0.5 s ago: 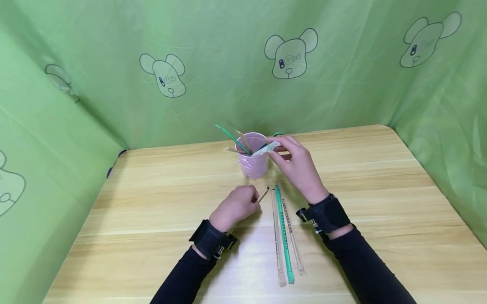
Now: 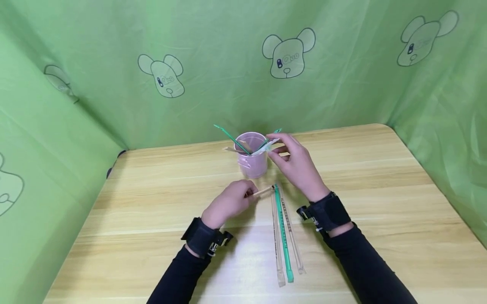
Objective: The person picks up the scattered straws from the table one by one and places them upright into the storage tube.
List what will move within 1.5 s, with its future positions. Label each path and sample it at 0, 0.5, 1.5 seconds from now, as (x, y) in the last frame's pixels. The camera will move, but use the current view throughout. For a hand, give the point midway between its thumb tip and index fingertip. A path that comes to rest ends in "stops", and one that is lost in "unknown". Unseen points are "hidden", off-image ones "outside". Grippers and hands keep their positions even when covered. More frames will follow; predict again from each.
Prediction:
brown paper-wrapped straw: (258, 193) (237, 151) (235, 146)
left hand: (258, 198) (240, 157) (236, 148)

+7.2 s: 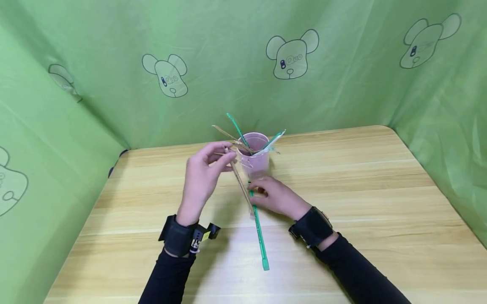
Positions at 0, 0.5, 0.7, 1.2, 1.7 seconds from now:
brown paper-wrapped straw: (240, 182) (222, 149) (217, 144) (234, 147) (240, 146)
green-wrapped straw: (258, 226) (260, 224) (263, 225) (283, 218) (261, 193)
left hand: (236, 151) (209, 137) (203, 136) (225, 139) (243, 152)
right hand: (251, 195) (257, 201) (258, 200) (264, 196) (264, 190)

